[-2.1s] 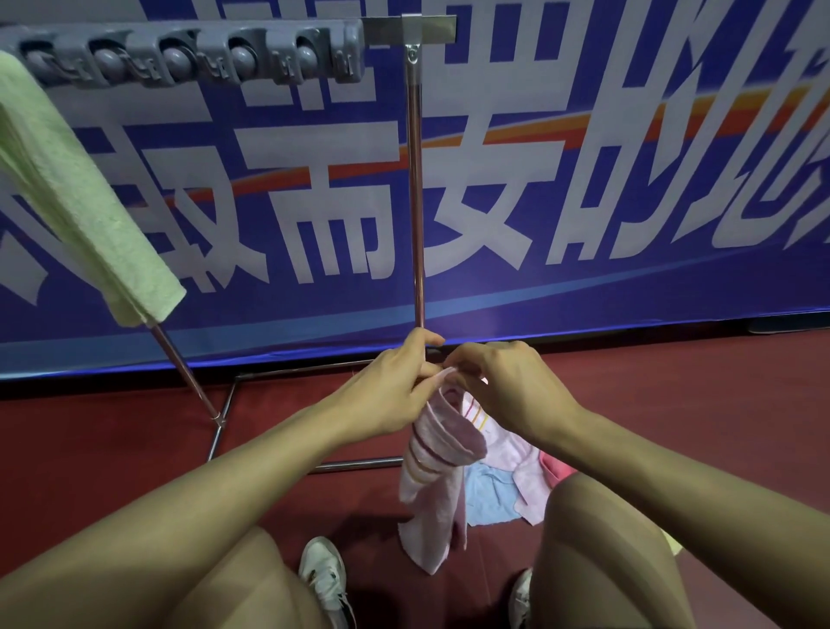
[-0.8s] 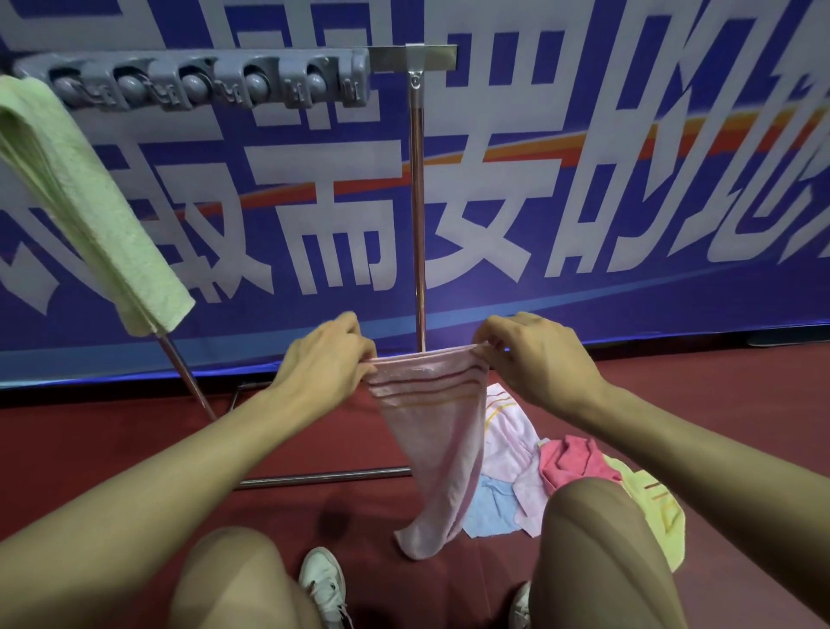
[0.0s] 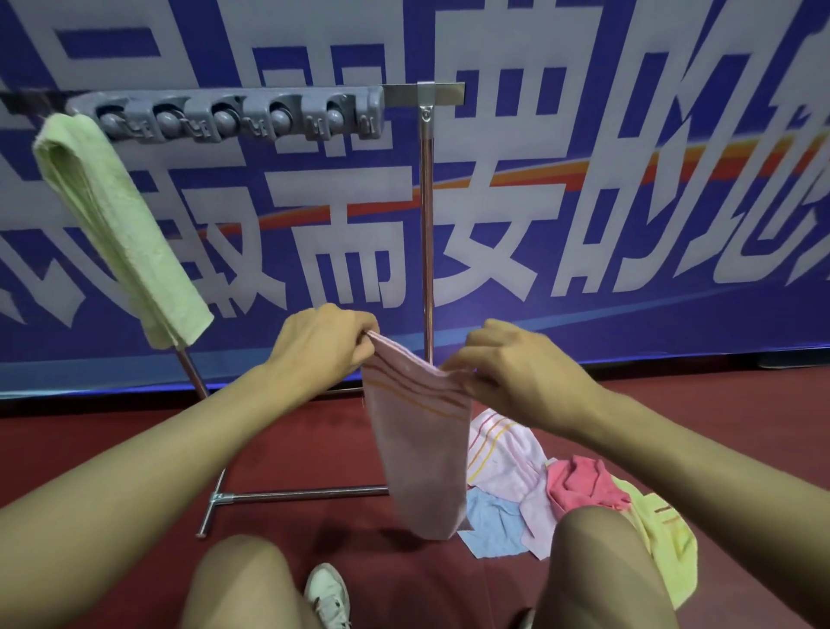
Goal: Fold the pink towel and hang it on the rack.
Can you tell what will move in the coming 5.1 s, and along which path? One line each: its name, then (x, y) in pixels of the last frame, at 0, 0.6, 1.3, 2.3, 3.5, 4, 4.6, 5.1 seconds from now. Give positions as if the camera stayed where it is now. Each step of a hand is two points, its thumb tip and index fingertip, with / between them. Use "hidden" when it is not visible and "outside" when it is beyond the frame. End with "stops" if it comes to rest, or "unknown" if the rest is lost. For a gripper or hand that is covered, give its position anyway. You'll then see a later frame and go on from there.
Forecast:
light pink striped towel: (421, 441) (419, 479) (437, 470) (434, 491) (400, 436) (436, 407) (443, 390) (415, 508)
left hand: (362, 332)/(370, 337) (392, 378)/(412, 359) (414, 394)/(434, 365) (421, 400)/(403, 384) (379, 414)/(369, 393) (435, 445)/(423, 432) (426, 443)/(419, 431) (430, 415)/(422, 389)
right hand: (455, 377)/(445, 369) (432, 414)/(417, 399) (443, 382)/(429, 364) (438, 388)/(450, 377) (388, 305)/(405, 301) (417, 255)/(431, 249) (444, 235)/(454, 224) (465, 400)/(460, 385)

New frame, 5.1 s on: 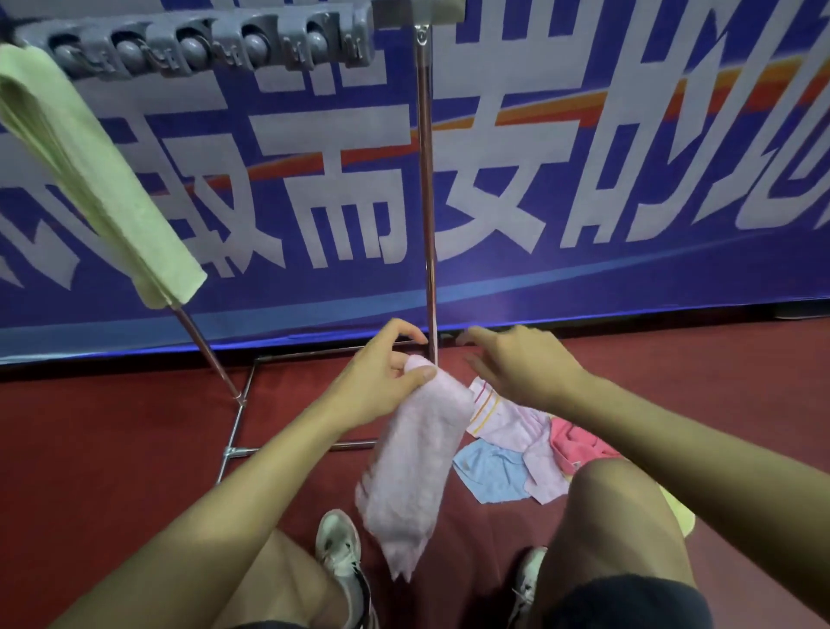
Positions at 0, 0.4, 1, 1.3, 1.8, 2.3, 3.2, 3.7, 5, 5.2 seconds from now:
light pink striped towel: (415, 460) (426, 424) (411, 425) (445, 419) (398, 375) (427, 406) (406, 382) (370, 342) (165, 204) (152, 193)
left hand: (430, 369)/(421, 343) (413, 356)/(404, 334) (403, 329)/(396, 312) (400, 327)/(394, 314) (391, 315)/(381, 314) (398, 325)/(390, 314) (383, 303)/(378, 290) (288, 247)/(287, 236) (56, 33)/(81, 28) (54, 29)/(79, 27)
right hand: (467, 353)/(461, 338) (449, 399)/(435, 343) (446, 351)/(438, 319) (446, 328)/(436, 309) (430, 318)/(417, 297) (430, 319)/(427, 303) (413, 325)/(411, 302) (341, 254)/(332, 234) (58, 78)/(58, 61) (62, 85)/(53, 55)

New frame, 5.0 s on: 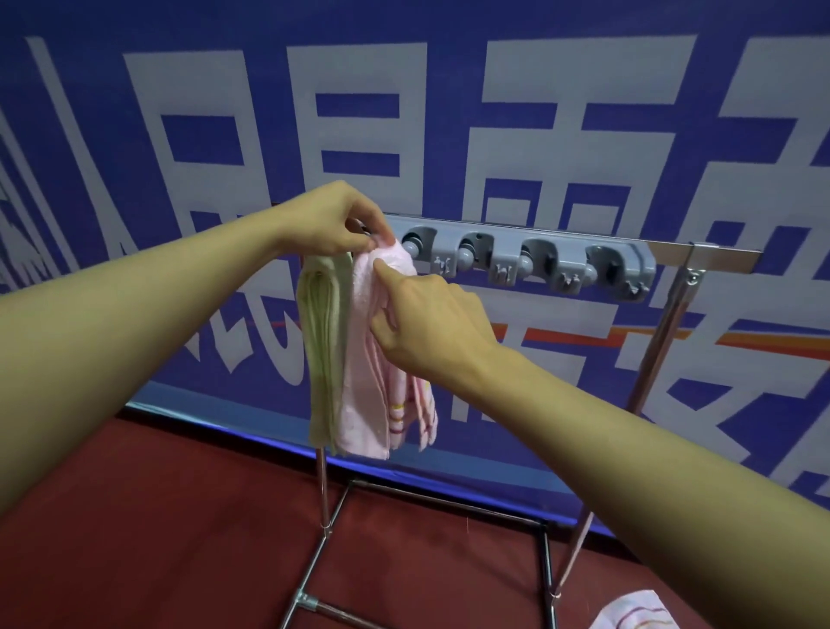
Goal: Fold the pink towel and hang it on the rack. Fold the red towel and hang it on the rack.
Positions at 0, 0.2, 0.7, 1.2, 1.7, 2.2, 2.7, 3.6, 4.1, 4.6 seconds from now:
light pink striped towel: (372, 363) (363, 349) (375, 373) (373, 355) (374, 341) stops
left hand: (373, 243)/(392, 241) (370, 237)/(389, 238) (377, 245)/(390, 252) (393, 261)/(403, 254) (572, 443)/(572, 430) outside outside outside outside outside
right hand: (384, 301)/(384, 281) (379, 301)/(377, 271) (384, 320)/(379, 275) (420, 344)/(411, 294) (676, 483)/(650, 431) outside outside outside outside outside

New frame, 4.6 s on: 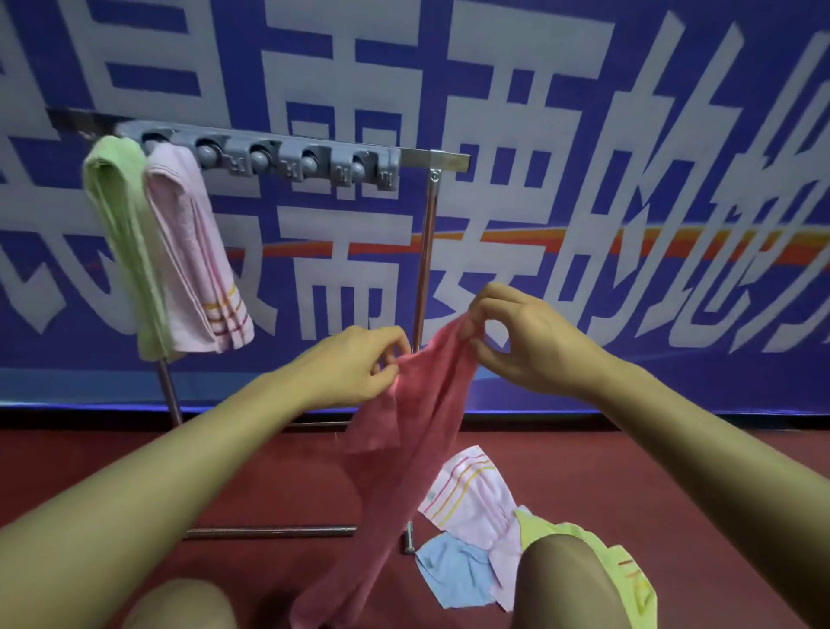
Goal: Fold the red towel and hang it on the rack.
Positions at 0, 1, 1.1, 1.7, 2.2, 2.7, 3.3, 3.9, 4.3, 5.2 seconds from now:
coral red towel: (399, 454) (396, 443) (388, 446) (379, 498) (384, 498) (391, 486) (390, 464) (369, 491) (381, 498) (381, 469)
left hand: (400, 368)/(410, 358) (353, 366)/(336, 350) (360, 365)/(349, 359) (383, 386)/(384, 391) (391, 382)/(378, 385) (354, 398)/(332, 389) (351, 346)/(332, 344) (347, 364)/(340, 357) (370, 405)/(393, 391) (383, 386)/(380, 368)
right hand: (472, 340)/(468, 335) (462, 369)/(465, 373) (456, 365)/(455, 369) (401, 408)/(392, 413) (398, 437)/(419, 441) (429, 389)/(449, 394) (443, 365)/(446, 359) (386, 403)/(393, 407) (394, 404)/(400, 387) (398, 381)/(405, 370)

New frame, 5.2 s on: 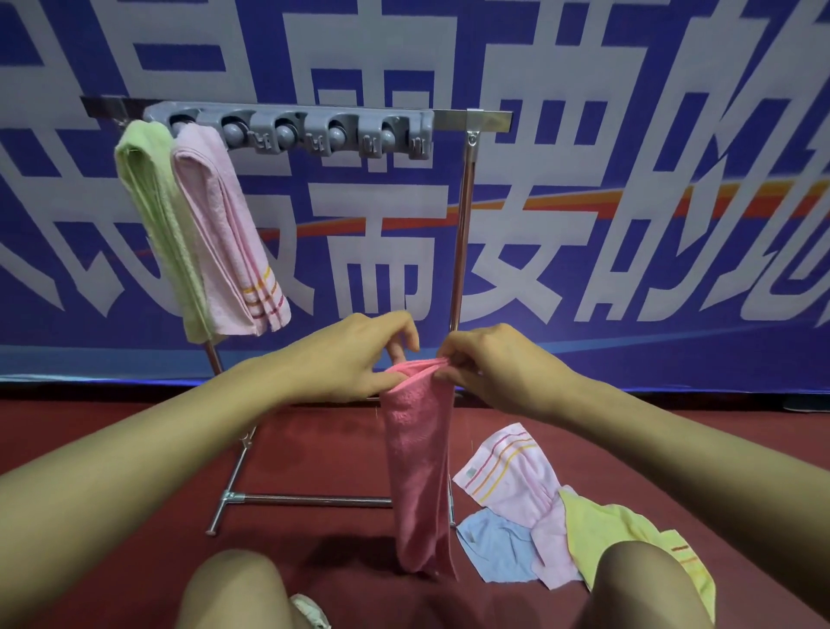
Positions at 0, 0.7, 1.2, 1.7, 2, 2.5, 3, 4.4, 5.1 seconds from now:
coral red towel: (419, 464) (426, 446) (429, 435) (440, 419) (449, 423) (453, 445) (455, 489) (432, 445) (458, 464)
left hand: (420, 375)/(416, 355) (396, 326)/(385, 337) (398, 366)/(379, 343) (424, 458)/(435, 431) (433, 451)/(449, 433) (434, 452)/(458, 444) (437, 413)/(455, 403) (424, 392)/(447, 357) (421, 399)/(421, 350)
right hand: (435, 369)/(443, 357) (450, 306)/(466, 305) (448, 282)/(468, 278) (462, 270)/(479, 267) (486, 251)/(505, 247) (480, 303)/(489, 285) (467, 446)/(482, 420) (436, 425)/(471, 416) (453, 384)/(434, 373)

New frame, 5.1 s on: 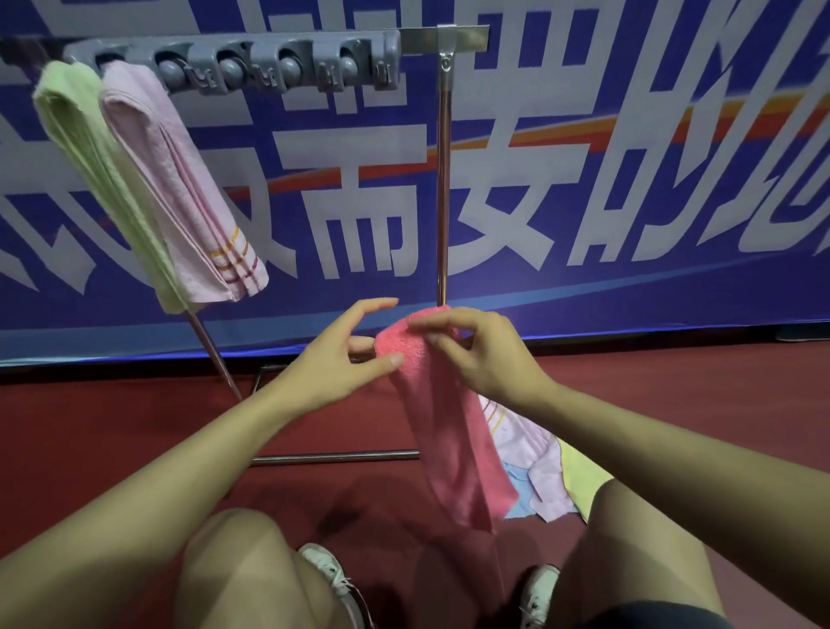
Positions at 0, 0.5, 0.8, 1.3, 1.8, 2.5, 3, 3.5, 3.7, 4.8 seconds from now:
coral red towel: (444, 415) (406, 381) (360, 334) (325, 308) (363, 323) (343, 334) (263, 250) (210, 171) (245, 208) (224, 173)
left hand: (402, 352)/(399, 302) (397, 306)/(395, 279) (331, 224)/(330, 202) (274, 189)/(292, 157) (312, 211)/(317, 174) (319, 230)/(323, 201) (226, 117)/(251, 85) (176, 14)/outside (177, 67)/(201, 37) (190, 33)/(207, 11)
right hand: (435, 335)/(414, 325) (427, 309)/(417, 285) (377, 240)/(355, 218) (348, 195)/(350, 171) (363, 219)/(344, 202) (372, 237)/(353, 238) (266, 143)/(233, 101) (196, 55)/(167, 58) (197, 77)/(152, 48) (212, 119)/(192, 47)

